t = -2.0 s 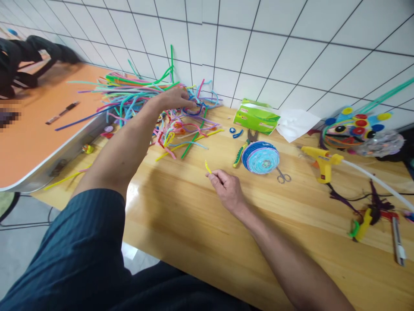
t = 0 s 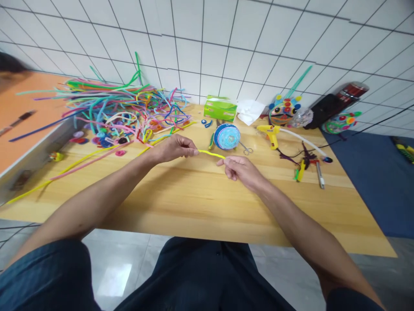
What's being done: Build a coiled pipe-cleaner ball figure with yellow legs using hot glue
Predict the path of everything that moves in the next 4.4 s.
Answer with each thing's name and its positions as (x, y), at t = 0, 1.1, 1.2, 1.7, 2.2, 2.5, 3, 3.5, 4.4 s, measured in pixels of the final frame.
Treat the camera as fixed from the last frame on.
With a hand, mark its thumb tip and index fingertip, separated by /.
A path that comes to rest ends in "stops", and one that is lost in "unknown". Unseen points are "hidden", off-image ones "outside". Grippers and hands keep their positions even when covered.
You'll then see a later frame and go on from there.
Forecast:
short yellow pipe cleaner: (212, 154) (239, 160) (239, 160) (244, 162) (231, 176) (228, 171) (235, 184) (240, 162) (243, 169)
left hand: (200, 155)/(193, 156) (226, 159)/(217, 165) (225, 159)/(216, 166) (226, 161)/(218, 169) (228, 174)/(226, 180) (230, 181)/(230, 182) (230, 182)/(229, 184) (234, 167)/(232, 167) (227, 173)/(225, 177)
right hand: (221, 159)/(216, 165) (257, 153)/(256, 167) (256, 155)/(258, 171) (245, 164)/(243, 154) (237, 171)/(235, 164) (230, 180)/(226, 174) (239, 185)/(241, 188) (230, 167)/(231, 170) (248, 156)/(241, 167)

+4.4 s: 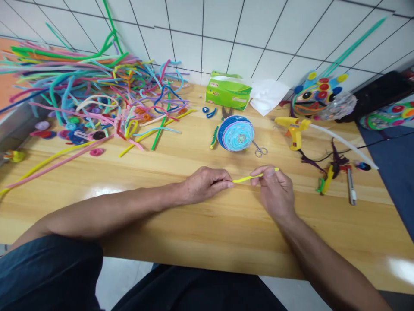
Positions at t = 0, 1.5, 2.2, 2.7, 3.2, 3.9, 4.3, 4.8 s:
short yellow pipe cleaner: (252, 176) (255, 176) (251, 168) (258, 178) stops
yellow hot glue gun: (294, 128) (294, 128) (294, 128) (292, 128) (303, 121) (264, 152) stops
left hand: (232, 184)/(229, 188) (233, 181)/(223, 187) (224, 154)/(214, 141) (237, 145)/(233, 118) (237, 150)/(235, 116) (235, 151)/(239, 118) stops
right hand: (264, 168)/(252, 177) (234, 178)/(229, 179) (252, 160)/(255, 156) (287, 145)/(296, 138) (289, 128)/(289, 130) (272, 152)/(266, 136) (275, 149)/(263, 139) (270, 151)/(265, 139)

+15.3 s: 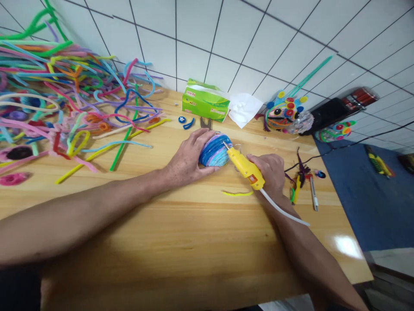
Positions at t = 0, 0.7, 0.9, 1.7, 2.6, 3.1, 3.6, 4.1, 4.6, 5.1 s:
yellow hot glue gun: (246, 168) (246, 168) (245, 168) (245, 168) (245, 167) (245, 169) (245, 169) (274, 141) (264, 144) (266, 144)
left hand: (216, 167)/(219, 133) (215, 167)/(219, 133) (215, 167)/(219, 133) (215, 167)/(219, 133) (216, 167)/(220, 133) (214, 166)/(219, 133) (214, 167)/(218, 134) (214, 166)/(217, 132) (215, 163)/(211, 130) (214, 159)/(203, 124)
right hand: (250, 168)/(246, 155) (251, 167)/(246, 155) (250, 168)/(246, 157) (250, 168)/(245, 158) (248, 168)/(242, 158) (249, 168)/(244, 158) (243, 167)/(238, 160) (266, 149)/(266, 149) (261, 150)/(262, 147) (255, 155)/(264, 148)

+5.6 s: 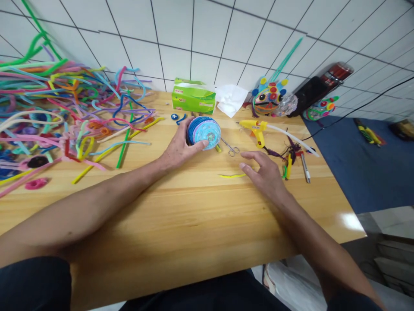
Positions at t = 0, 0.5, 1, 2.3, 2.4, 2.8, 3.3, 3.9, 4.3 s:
short yellow pipe cleaner: (235, 176) (226, 176) (224, 181) (225, 167) (222, 172) (218, 174) stops
left hand: (208, 144)/(196, 119) (207, 146)/(196, 119) (229, 187)/(219, 183) (216, 179)/(202, 191) (210, 191)/(201, 194) (194, 194)/(196, 200) (194, 196)/(194, 204) (193, 196)/(194, 205) (190, 197)/(194, 202)
right hand: (242, 164)/(240, 157) (228, 174)/(228, 178) (226, 179)/(226, 183) (236, 164)/(230, 161) (235, 162)/(230, 165) stops

